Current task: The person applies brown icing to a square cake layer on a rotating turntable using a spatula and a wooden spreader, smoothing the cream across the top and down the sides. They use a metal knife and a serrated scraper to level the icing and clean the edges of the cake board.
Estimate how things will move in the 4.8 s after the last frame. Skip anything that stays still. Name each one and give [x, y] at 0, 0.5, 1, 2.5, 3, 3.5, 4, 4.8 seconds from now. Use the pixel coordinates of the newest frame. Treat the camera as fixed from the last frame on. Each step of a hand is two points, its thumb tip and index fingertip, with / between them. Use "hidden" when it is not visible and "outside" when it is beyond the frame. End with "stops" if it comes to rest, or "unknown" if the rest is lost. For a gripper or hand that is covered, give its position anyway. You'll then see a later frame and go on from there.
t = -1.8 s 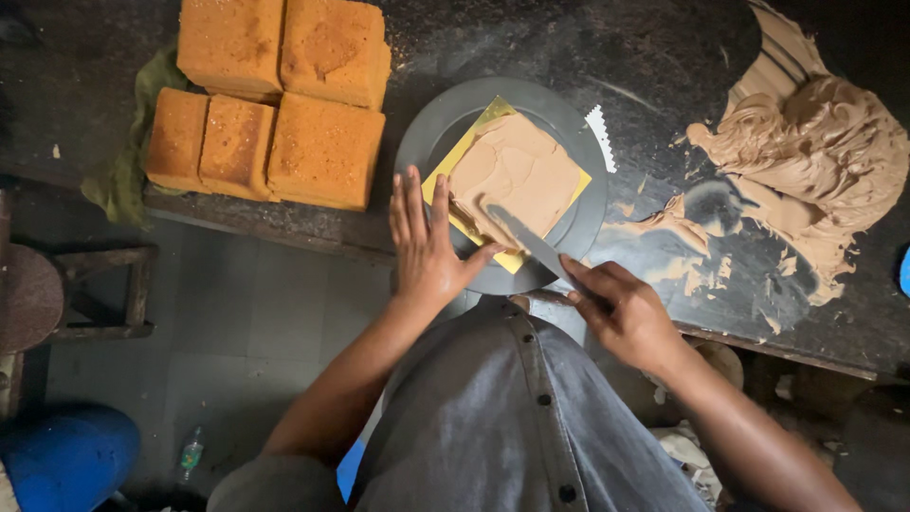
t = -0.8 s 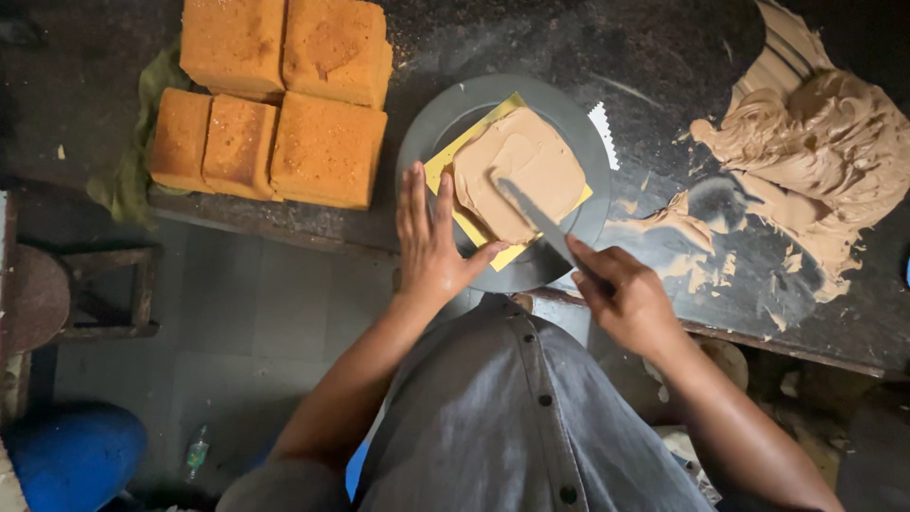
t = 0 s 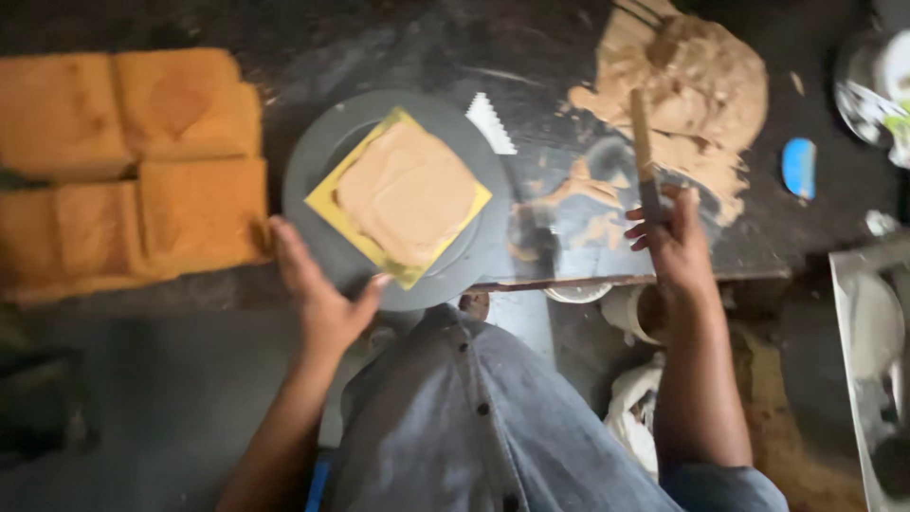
long metal icing spatula: [646, 174] [630, 238] [575, 247] [340, 183] [357, 222] [366, 236] [465, 135] [644, 164]
square iced cake on yellow board: [404, 192] [412, 201] [401, 194] [389, 207] stops
left hand: [381, 278]/[284, 230] [294, 274]/[289, 263] [295, 284]/[330, 267] [421, 269]/[333, 212] [421, 271]/[337, 210] [417, 268]/[339, 211] [413, 270]/[338, 211] [418, 352]/[352, 299]
right hand: [658, 211]/[658, 192] [634, 262]/[639, 243] [589, 257]/[584, 238] [378, 177]/[345, 169] [398, 204]/[378, 201] [411, 225]/[395, 219] [393, 188]/[374, 166] [659, 175]/[663, 167]

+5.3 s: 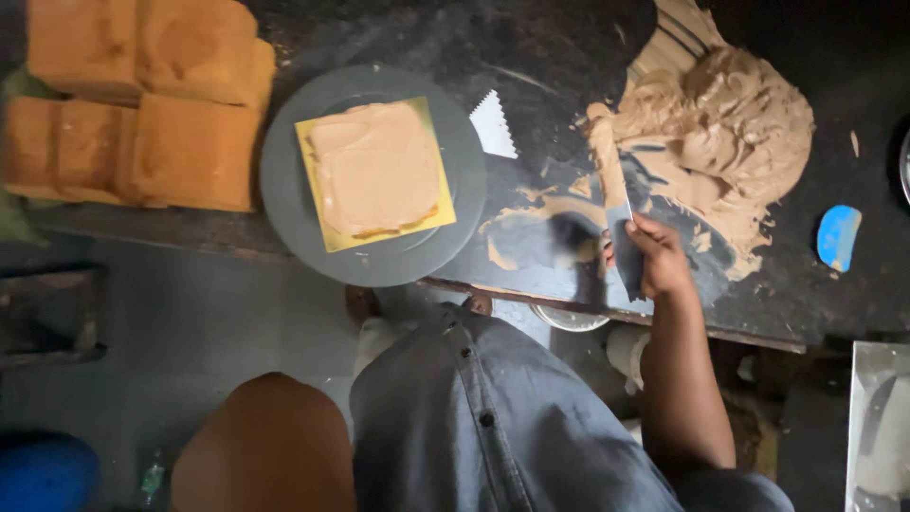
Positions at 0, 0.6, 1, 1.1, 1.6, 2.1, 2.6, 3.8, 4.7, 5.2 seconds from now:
long metal icing spatula: [616, 203] [449, 236] [379, 202] [348, 193] [336, 210] [331, 152] [330, 118] [339, 173] [343, 110] [351, 193]
square iced cake on yellow board: [375, 171] [375, 177] [251, 159] stops
round gray cake turntable: [373, 176] [401, 181] [381, 174] stops
left hand: [391, 345]/[348, 289] [365, 251]/[285, 201] [382, 245]/[314, 185] [387, 246]/[318, 184] [379, 241]/[322, 180] [381, 245]/[324, 182] [382, 247]/[327, 184] [384, 243]/[332, 176] stops
right hand: [626, 225]/[612, 214] [483, 265]/[480, 237] [424, 214]/[404, 189] [383, 205]/[376, 185] [376, 208]/[376, 194] [380, 169]/[377, 154] [384, 129]/[374, 132] [389, 188]/[386, 176] [389, 107]/[374, 117] [398, 183]/[405, 186]

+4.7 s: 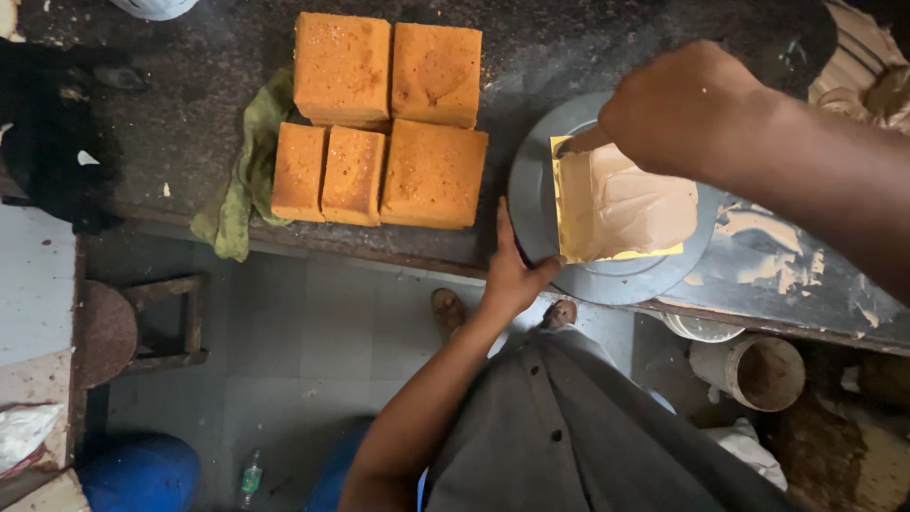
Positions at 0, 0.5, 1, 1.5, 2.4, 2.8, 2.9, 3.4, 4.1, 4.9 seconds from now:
long metal icing spatula: [589, 139] [593, 217] [614, 102] [730, 112] [795, 251] [735, 235] [714, 231] [745, 202] [597, 211] [596, 168]
square iced cake on yellow board: [626, 199] [626, 199] [638, 201] [640, 211] [633, 230] [618, 219] stops
round gray cake turntable: [613, 201] [613, 201] [616, 197] [599, 209] [604, 229] [591, 220] [596, 216] [615, 217] stops
left hand: [560, 259]/[497, 196] [557, 255]/[495, 193] [545, 244]/[493, 183] [568, 271]/[547, 238] [553, 281]/[536, 251] [556, 274]/[536, 249] [570, 268]/[543, 233] [594, 269]/[529, 214] [593, 272]/[535, 209] [590, 271]/[536, 210]
right hand: [657, 139]/[617, 146] [665, 210]/[656, 211] [660, 138]/[635, 109] [748, 157]/[745, 125] [799, 254]/[790, 258] [752, 256]/[732, 254] [739, 262]/[725, 244] [752, 223]/[747, 207] [658, 230]/[630, 217] [657, 169]/[661, 159]

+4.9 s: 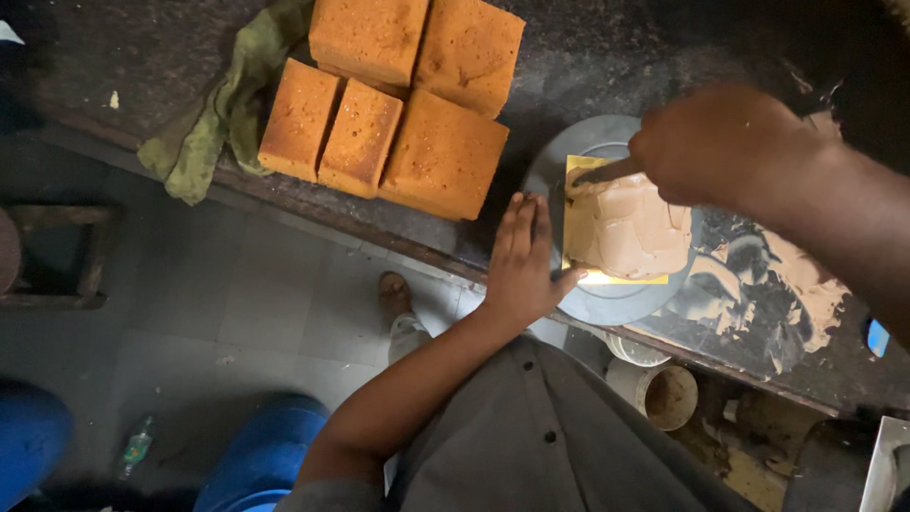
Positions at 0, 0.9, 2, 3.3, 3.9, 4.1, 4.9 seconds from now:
long metal icing spatula: [620, 168] [618, 256] [623, 209] [615, 226] [797, 295] [763, 314] [725, 298]
square iced cake on yellow board: [626, 222] [626, 222] [626, 222] [626, 222] [652, 250] [654, 250] [636, 246]
round gray cake turntable: [610, 222] [610, 222] [610, 222] [610, 222] [621, 249] [619, 247] [601, 241]
left hand: [581, 273]/[540, 202] [565, 281]/[544, 198] [566, 280]/[543, 196] [564, 277]/[540, 186] [594, 323]/[577, 278] [584, 309]/[567, 276] [549, 292]/[536, 267]
right hand: [684, 180]/[686, 171] [696, 268]/[686, 254] [692, 222]/[683, 219] [698, 235]/[664, 213] [793, 301]/[792, 292] [757, 330]/[761, 321] [734, 309]/[717, 300]

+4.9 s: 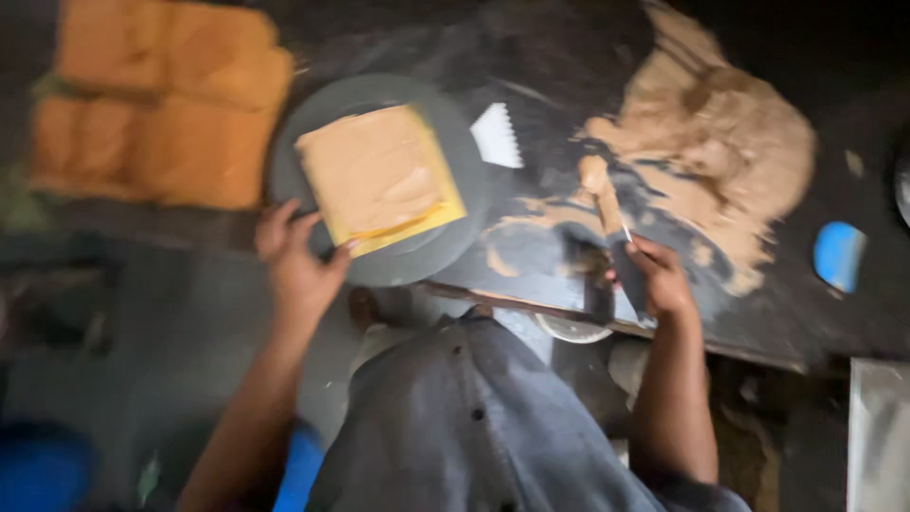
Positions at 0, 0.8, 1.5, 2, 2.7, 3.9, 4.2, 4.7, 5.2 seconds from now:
long metal icing spatula: [619, 239] [432, 190] [338, 174] [331, 218] [350, 118] [336, 197] [439, 170] [594, 132] [736, 270]
square iced cake on yellow board: [374, 174] [335, 180] [339, 186] [339, 186] [339, 186] [339, 186] [339, 186] [360, 173] [413, 190]
round gray cake turntable: [378, 182] [386, 182] [405, 189] [405, 189] [405, 189] [405, 189] [405, 189] [382, 184] [407, 194]
left hand: [353, 244]/[320, 218] [388, 242]/[312, 183] [384, 245]/[324, 179] [378, 245]/[321, 179] [373, 255]/[328, 180] [371, 260]/[330, 177] [368, 260]/[333, 174] [362, 270]/[348, 235] [367, 274]/[353, 224]
right hand: [627, 249]/[613, 244] [443, 206]/[447, 198] [361, 166]/[373, 157] [366, 202]/[352, 203] [378, 106]/[397, 108] [369, 195]/[335, 203] [395, 137]/[371, 121] [614, 176]/[613, 159] [723, 285]/[730, 276]

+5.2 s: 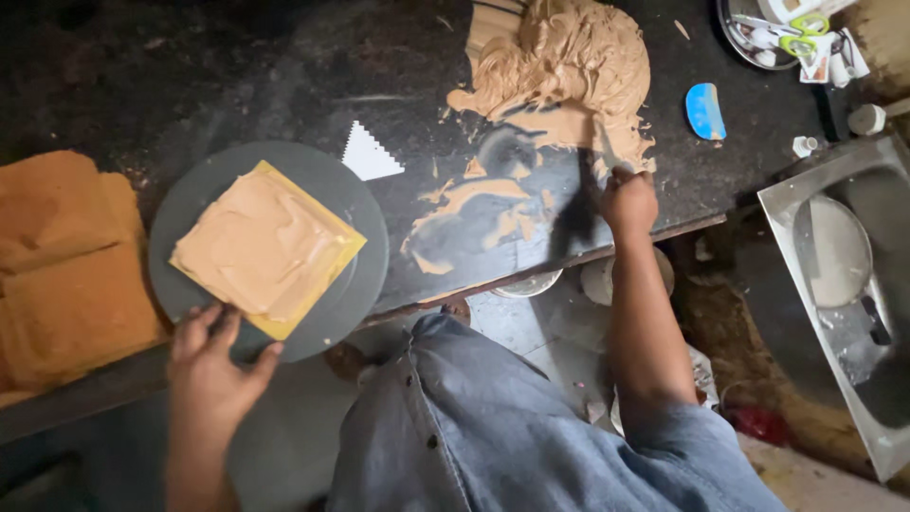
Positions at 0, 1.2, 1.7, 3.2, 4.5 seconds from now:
long metal icing spatula: [614, 164] [282, 265] [195, 247] [167, 247] [183, 298]
square iced cake on yellow board: [264, 247] [176, 286] [172, 303] [146, 339] [146, 339]
round gray cake turntable: [267, 252] [245, 258] [259, 259] [267, 271] [267, 271]
left hand: [275, 345]/[233, 306] [283, 329]/[238, 303] [296, 327]/[204, 286] [297, 327]/[209, 274] [296, 326]/[209, 268]
right hand: [611, 181]/[613, 171] [319, 282]/[295, 262] [218, 242]/[219, 234] [200, 236]/[201, 224] [228, 285]/[225, 270]

